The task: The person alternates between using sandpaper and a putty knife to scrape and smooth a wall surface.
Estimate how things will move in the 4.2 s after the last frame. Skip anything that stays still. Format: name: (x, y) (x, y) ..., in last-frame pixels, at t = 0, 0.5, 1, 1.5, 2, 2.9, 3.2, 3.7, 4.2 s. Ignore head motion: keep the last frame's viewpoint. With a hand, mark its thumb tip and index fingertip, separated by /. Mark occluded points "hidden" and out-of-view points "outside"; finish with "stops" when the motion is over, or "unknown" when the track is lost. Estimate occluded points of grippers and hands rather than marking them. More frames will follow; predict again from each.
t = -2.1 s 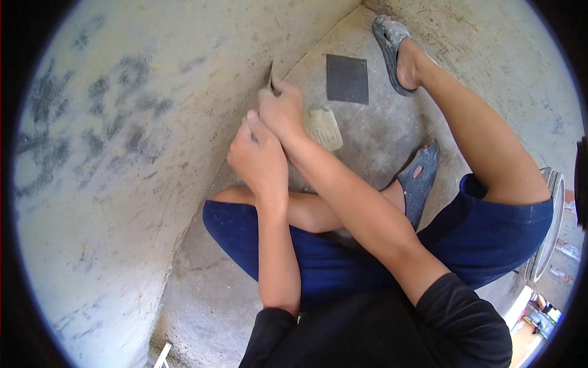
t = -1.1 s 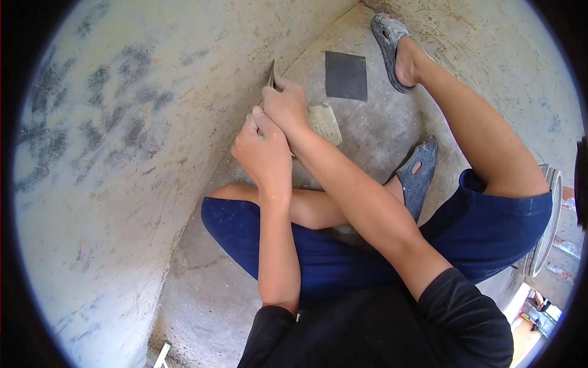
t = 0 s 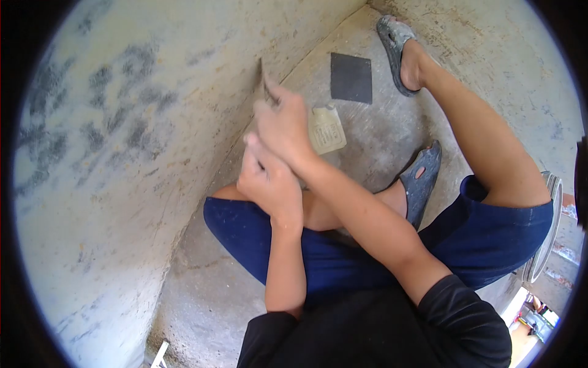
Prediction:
putty knife with cream handle: (264, 90) (258, 98) (257, 96) (260, 91) (271, 82) (280, 70) (277, 75) (276, 117) (270, 120)
left hand: (253, 131)/(268, 143) (247, 142)/(267, 143) (245, 137)/(268, 145) (247, 136)/(269, 143) (257, 123)/(274, 134) (256, 109)/(274, 127) (262, 117)/(278, 129) (270, 125)/(270, 125) (260, 130)/(254, 139)
right hand: (264, 100)/(268, 77) (259, 108)/(266, 79) (258, 103)/(265, 76) (260, 100)/(267, 74) (268, 92)/(275, 66) (273, 79)/(277, 59) (272, 83)/(276, 66) (329, 97)/(333, 97) (286, 145)/(308, 115)

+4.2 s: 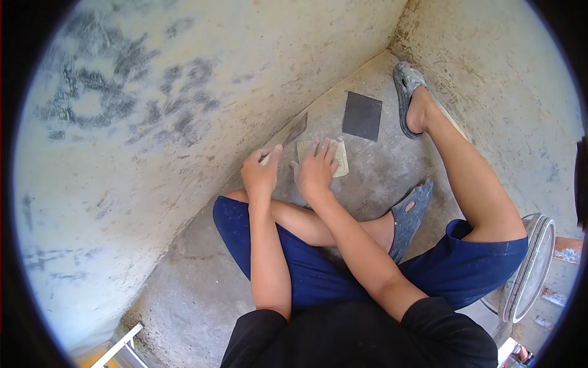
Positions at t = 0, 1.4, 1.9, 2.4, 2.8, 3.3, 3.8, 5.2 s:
putty knife with cream handle: (286, 140) (314, 146) stops
worn sandpaper sheet with beige backing: (324, 157) (313, 106) (311, 97) (298, 67) (302, 79) (294, 80) (294, 85) (290, 80)
left hand: (276, 147)/(271, 154) (302, 119)/(304, 127) (300, 121)/(300, 124) (270, 138)/(272, 131) (267, 139)/(270, 131) (264, 142)/(272, 137) (256, 143)/(268, 136) (261, 145)/(268, 139)
right hand: (296, 165)/(319, 142) (336, 121)/(328, 113) (315, 120)/(310, 119) (290, 109)/(301, 97) (294, 115)/(300, 105) (284, 116)/(289, 107) (287, 114)/(292, 105) (287, 113)/(293, 102)

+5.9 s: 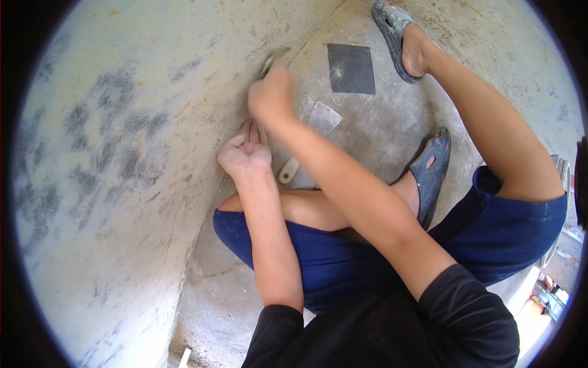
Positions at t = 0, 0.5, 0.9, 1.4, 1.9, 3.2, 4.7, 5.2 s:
worn sandpaper sheet with beige backing: (271, 63) (269, 63) (267, 60) (271, 56) (276, 53) (269, 54) (287, 36) (276, 39)
right hand: (261, 89)/(260, 78) (263, 89)/(262, 77) (263, 83)/(264, 70) (267, 81)/(269, 63) (268, 79)/(271, 60) (268, 81)/(269, 53) (281, 58)/(276, 46) (274, 63)/(271, 44)

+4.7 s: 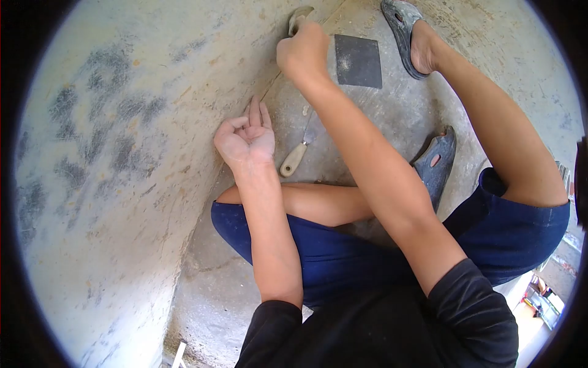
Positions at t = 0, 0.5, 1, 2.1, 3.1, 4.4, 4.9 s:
worn sandpaper sheet with beige backing: (297, 22) (285, 25) (266, 35) (295, 9) outside (316, 63) (308, 86)
left hand: (242, 117)/(242, 100) (242, 118)/(243, 100) (241, 119)/(244, 99) (249, 110)/(250, 94) (247, 111)/(249, 92) (270, 85)/(275, 79) (291, 79)/(283, 72)
right hand: (290, 45)/(285, 32) (282, 50)/(280, 29) (273, 60)/(269, 44) (290, 34)/(299, 2) (299, 31)/(295, 3) (323, 57)/(314, 43) (314, 56)/(307, 64)

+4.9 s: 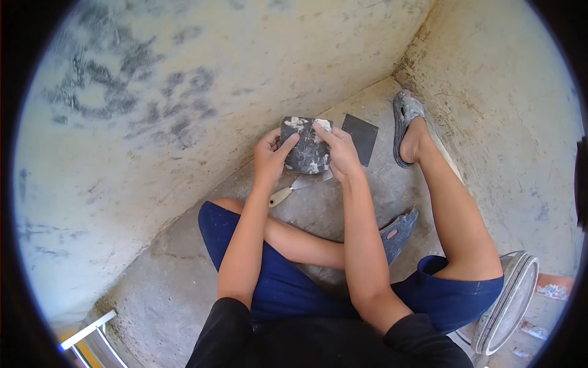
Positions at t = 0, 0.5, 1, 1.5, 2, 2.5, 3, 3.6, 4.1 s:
worn sandpaper sheet with beige backing: (306, 144) (313, 152) (301, 130) (309, 131) (334, 121) (342, 78) (335, 77) stops
left hand: (296, 136)/(294, 129) (294, 134)/(290, 122) (293, 142)/(296, 125) (302, 154)/(321, 135) (304, 152)/(308, 124) (289, 127)/(292, 117) (285, 127)/(292, 116) (283, 129)/(289, 116) (270, 130)/(286, 117)
right hand: (316, 125)/(311, 129) (305, 128)/(305, 135) (302, 133)/(303, 121) (333, 119)/(326, 117) (333, 111)/(334, 110) (331, 79)/(338, 75) (324, 84)/(331, 73) (325, 83)/(328, 69) (331, 83)/(334, 70)

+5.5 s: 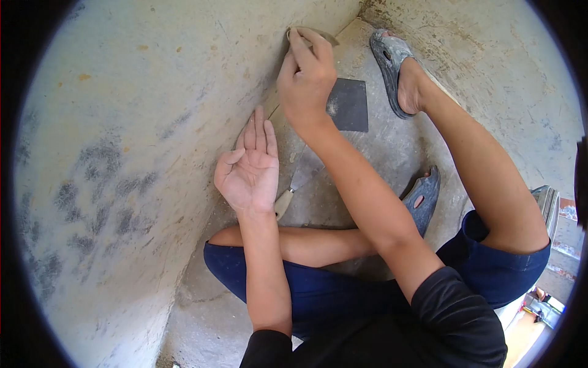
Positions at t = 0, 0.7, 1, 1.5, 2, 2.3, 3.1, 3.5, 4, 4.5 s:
worn sandpaper sheet with beige backing: (308, 38) (309, 33) (303, 41) (313, 31) (310, 29) (303, 30) (317, 31) (310, 32) (309, 30) (309, 7)
right hand: (291, 56)/(284, 36) (296, 50)/(294, 30) (294, 51)/(290, 33) (292, 50)/(291, 29) (298, 46)/(296, 27) (299, 48)/(299, 29) (294, 50)/(293, 31) (293, 52)/(290, 32) (298, 45)/(292, 27) (303, 30)/(303, 9)

